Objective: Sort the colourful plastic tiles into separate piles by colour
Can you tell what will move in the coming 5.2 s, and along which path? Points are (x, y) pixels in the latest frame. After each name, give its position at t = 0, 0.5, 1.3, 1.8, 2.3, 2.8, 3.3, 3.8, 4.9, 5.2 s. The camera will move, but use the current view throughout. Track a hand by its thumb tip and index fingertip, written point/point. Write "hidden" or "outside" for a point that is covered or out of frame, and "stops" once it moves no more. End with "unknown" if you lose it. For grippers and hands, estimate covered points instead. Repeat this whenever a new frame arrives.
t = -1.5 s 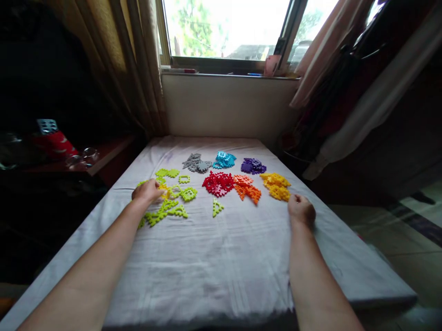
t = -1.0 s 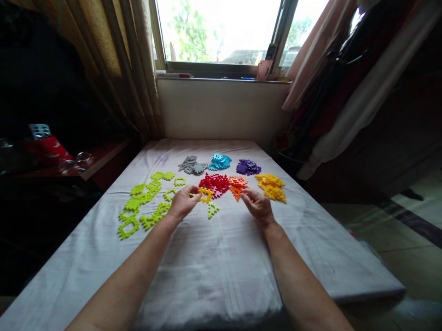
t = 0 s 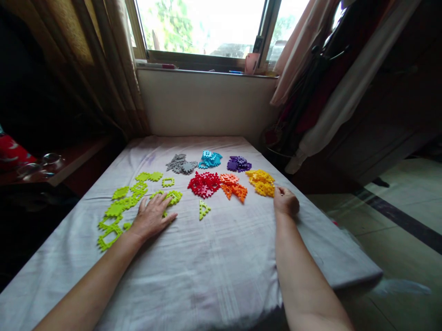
green triangular tile: (204, 211) (204, 211) (203, 209) (186, 209) hidden hidden hidden hidden hidden hidden
green square tile with round hole: (174, 197) (174, 197) (174, 197) (157, 206) (183, 210) (183, 213) (183, 213) (183, 213) hidden hidden
left hand: (174, 213)/(173, 199) (165, 204)/(164, 194) (164, 207)/(164, 200) (160, 212)/(160, 212) (185, 220)/(186, 215) (152, 226)/(150, 214) (152, 224)/(151, 214) (155, 209)/(158, 208) (144, 228)/(143, 219) (177, 211)/(171, 206)
right hand: (279, 189)/(277, 188) (268, 187)/(266, 184) (201, 221)/(199, 210) (186, 220)/(183, 210) (210, 199)/(205, 200) stops

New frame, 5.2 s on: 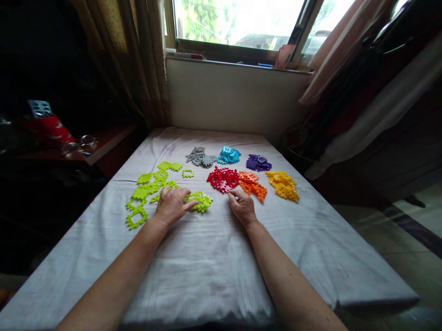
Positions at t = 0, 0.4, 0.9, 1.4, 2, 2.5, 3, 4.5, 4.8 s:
left hand: (196, 201)/(190, 196) (186, 192)/(181, 186) (174, 192)/(166, 186) (196, 189)/(190, 184) (177, 188)/(173, 181) (175, 187)/(174, 177) (173, 186)/(172, 186) (190, 199)/(188, 192) (179, 204)/(176, 195)

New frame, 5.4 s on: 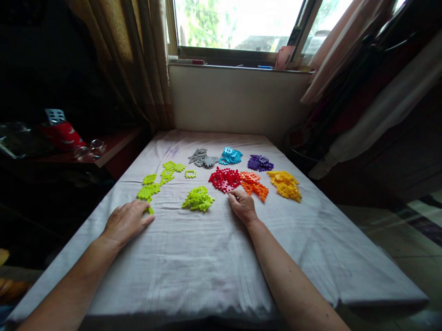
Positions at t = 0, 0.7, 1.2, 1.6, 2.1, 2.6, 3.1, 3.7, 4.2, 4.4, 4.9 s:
left hand: (152, 215)/(149, 211) (193, 187)/(192, 188) (186, 195)/(184, 193) (151, 196)/(140, 191) (179, 196)/(175, 186) (174, 202)/(169, 192) (153, 205)/(146, 199) (191, 195)/(185, 188) (157, 194)/(152, 189) (157, 195)/(154, 194) (185, 196)/(182, 192)

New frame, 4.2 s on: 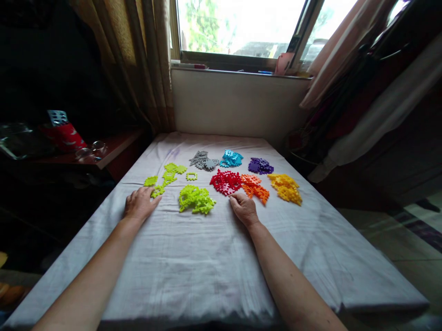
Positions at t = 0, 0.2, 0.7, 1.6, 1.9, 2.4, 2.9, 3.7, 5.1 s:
solid green square tile: (151, 181) (151, 181) (151, 181) (175, 182) (189, 192) hidden hidden hidden hidden
left hand: (159, 195)/(154, 191) (158, 197)/(155, 195) (187, 198)/(183, 194) (176, 183)/(177, 181) (193, 191)/(193, 188) (166, 184)/(164, 183) (185, 189)/(184, 189) (183, 185)/(181, 185) (182, 171)/(181, 170)

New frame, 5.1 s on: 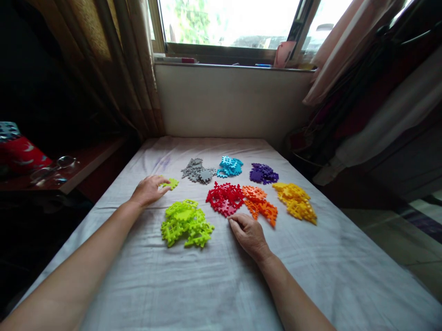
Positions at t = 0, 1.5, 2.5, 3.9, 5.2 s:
bunch of purple tiles: (264, 174) (264, 174) (264, 174) (256, 169) (166, 179)
left hand: (172, 188)/(171, 185) (158, 186)/(160, 185) (181, 239)/(175, 204) (155, 197)/(151, 191) (155, 194)/(153, 186)
right hand: (232, 220)/(226, 222) (232, 220)/(226, 221) (253, 211)/(249, 203) (268, 162)/(267, 160) (235, 176)/(239, 169)

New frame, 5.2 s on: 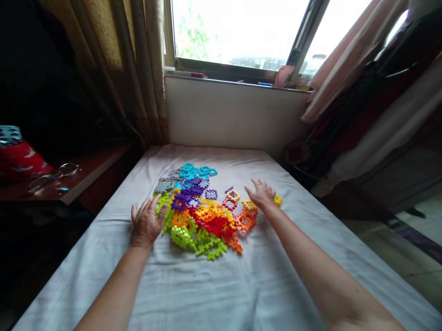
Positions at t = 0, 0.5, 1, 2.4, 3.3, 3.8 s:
bunch of yellow tiles: (211, 211) (209, 205) (158, 211) hidden hidden hidden
bunch of purple tiles: (189, 193) (189, 193) (189, 193) (189, 193) (189, 193) (184, 185)
bunch of blue tiles: (195, 172) (195, 172) (195, 172) (195, 172) (169, 181) (171, 187)
left hand: (163, 205)/(160, 196) (183, 220)/(170, 203) unknown
right hand: (244, 187)/(246, 181) (212, 208)/(215, 198) (160, 194)/(162, 185) (189, 263)/(183, 215) (222, 192)/(230, 184) (193, 184)/(193, 179)

